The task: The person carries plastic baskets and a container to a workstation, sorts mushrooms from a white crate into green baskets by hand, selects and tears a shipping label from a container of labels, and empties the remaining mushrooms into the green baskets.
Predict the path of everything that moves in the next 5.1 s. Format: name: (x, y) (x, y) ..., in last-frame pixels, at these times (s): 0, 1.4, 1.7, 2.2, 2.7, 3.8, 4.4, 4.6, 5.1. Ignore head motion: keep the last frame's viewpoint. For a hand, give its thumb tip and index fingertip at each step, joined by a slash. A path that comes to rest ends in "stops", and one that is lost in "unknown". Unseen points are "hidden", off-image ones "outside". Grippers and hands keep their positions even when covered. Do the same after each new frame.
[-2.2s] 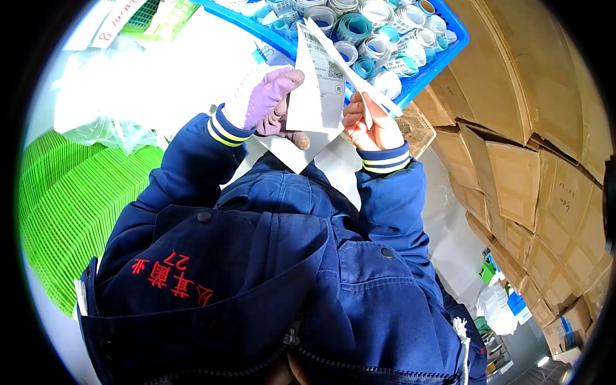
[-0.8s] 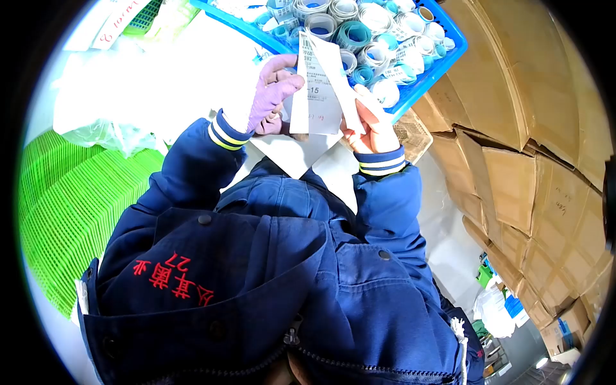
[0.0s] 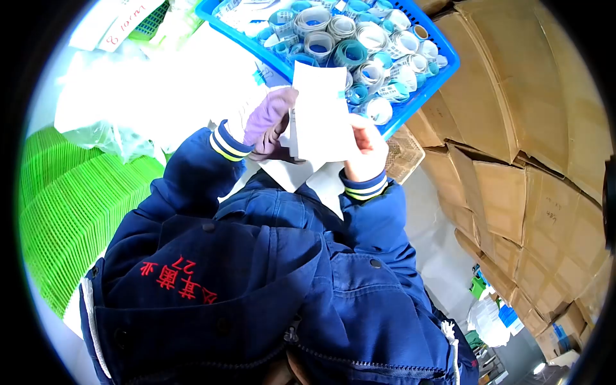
stack of white shipping labels: (321, 113) (324, 108) (331, 104) (330, 106) (329, 107) (364, 181) hidden hidden hidden
small blue binder clip: hidden (362, 110) (352, 113) (345, 116) (343, 116) hidden hidden hidden hidden
single white shipping label: hidden hidden hidden hidden hidden (316, 273) (269, 380) outside outside
left hand: (291, 94)/(301, 93) (299, 110)/(314, 103) (306, 109)/(320, 101) (308, 109)/(317, 102) (306, 109)/(312, 108) (345, 278)/(347, 273) outside/(275, 381) outside outside
right hand: (339, 131)/(338, 118) (371, 110)/(365, 109) (361, 116)/(361, 113) (355, 119)/(353, 115) (355, 118)/(354, 114) (327, 278)/(326, 274) outside outside outside

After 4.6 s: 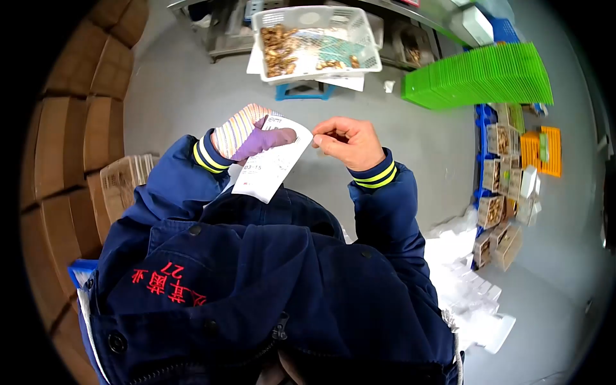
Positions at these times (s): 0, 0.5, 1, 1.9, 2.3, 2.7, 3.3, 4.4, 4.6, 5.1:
single white shipping label: (271, 159) (366, 70) (448, 63) (478, 44) (482, 35) (485, 32) (458, 1) outside outside outside
left hand: (289, 139)/(288, 141) (388, 59)/(383, 62) (467, 59)/(459, 61) (487, 42)/(486, 44) (490, 30)/(487, 27) (492, 25)/(490, 25) outside outside outside outside
right hand: (316, 140)/(312, 136) (414, 70)/(412, 68) (473, 71)/(471, 71) (494, 50)/(494, 49) (490, 36)/(489, 35) (486, 27)/(482, 24) outside outside outside outside

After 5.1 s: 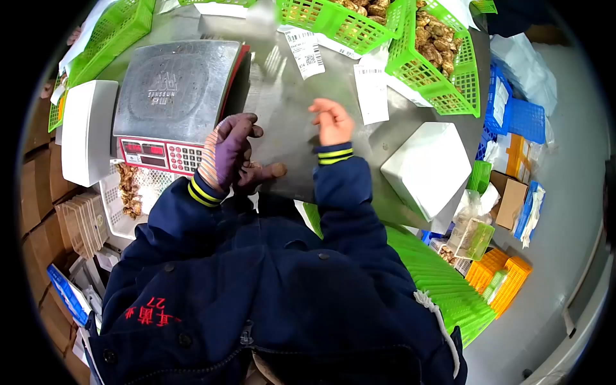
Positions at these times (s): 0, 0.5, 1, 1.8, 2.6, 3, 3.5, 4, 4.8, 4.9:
left hand: (256, 135)/(255, 119) (146, 182)/(155, 171) (192, 245)/(180, 230) (266, 336)/(266, 334) (163, 347)/(162, 342) (128, 342)/(126, 337) (84, 313)/(84, 312) (83, 309)/(83, 307) (82, 302)/(82, 298) (82, 302)/(81, 298)
right hand: (323, 112)/(317, 103) (239, 246)/(225, 226) (248, 276)/(248, 274) (254, 315)/(236, 297) (140, 325)/(136, 312) (112, 330)/(114, 326) (89, 303)/(89, 299) (79, 296)/(80, 294) stops

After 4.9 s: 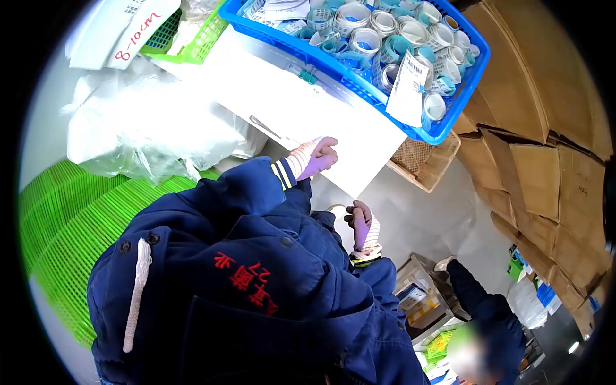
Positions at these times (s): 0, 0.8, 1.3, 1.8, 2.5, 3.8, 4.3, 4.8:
left hand: (330, 164)/(334, 142) (353, 209)/(357, 206) (366, 280)/(368, 275) (344, 352)/(344, 349) (338, 372)/(336, 368) outside outside outside
right hand: (357, 210)/(354, 202) (370, 233)/(371, 223) (359, 301)/(381, 301) (329, 356)/(333, 355) (306, 363)/(303, 361) outside outside outside

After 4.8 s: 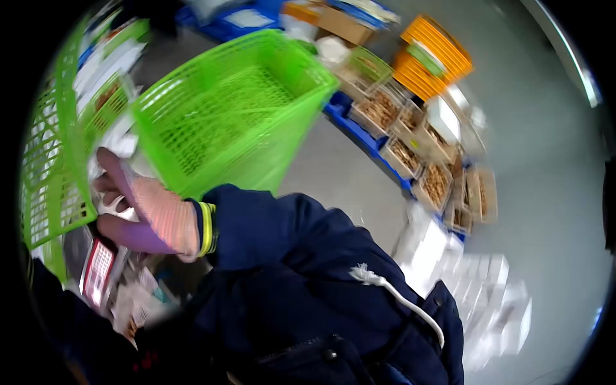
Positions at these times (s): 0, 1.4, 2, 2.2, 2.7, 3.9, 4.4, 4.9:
green plastic basket: (53, 154) (66, 253) stops
small handful of brown mushrooms: (167, 322) (167, 322) (167, 322) (163, 323) (169, 315) (53, 270) (62, 297) hidden
right hand: (114, 233)/(109, 151) (74, 269)/(79, 279) (159, 318)/(158, 317) (162, 313)/(162, 310) (173, 314)/(171, 307) (60, 271)/(55, 262) (106, 331)/(102, 329) (129, 335)/(123, 334)

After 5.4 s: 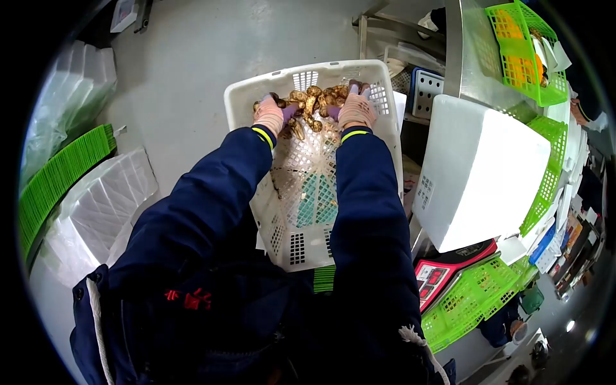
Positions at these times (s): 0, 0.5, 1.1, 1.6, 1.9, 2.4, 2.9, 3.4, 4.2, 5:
large handful of brown mushrooms: (316, 101) (314, 106) (323, 114) (327, 122) (325, 126) (308, 183) (484, 312) (468, 301) stops
handful of brown mushrooms: hidden hidden hidden hidden hidden (341, 143) (341, 143) (341, 143) (333, 151) (337, 173)
left hand: (297, 107)/(276, 98) (309, 122)/(286, 97) (315, 117)/(296, 98) (313, 106)/(318, 106) (310, 101)/(324, 107) (318, 216)/(335, 199) (477, 355)/(490, 339) (325, 260)/(336, 245) (315, 156)/(304, 132) (333, 151)/(338, 134)
right hand: (333, 109)/(355, 85) (330, 110)/(351, 89) (330, 106)/(351, 94) (327, 107)/(348, 91) (319, 107)/(335, 95) (319, 223)/(360, 195) (473, 352)/(480, 344) (370, 271)/(380, 256) (343, 187)/(353, 172) (331, 180)/(336, 177)

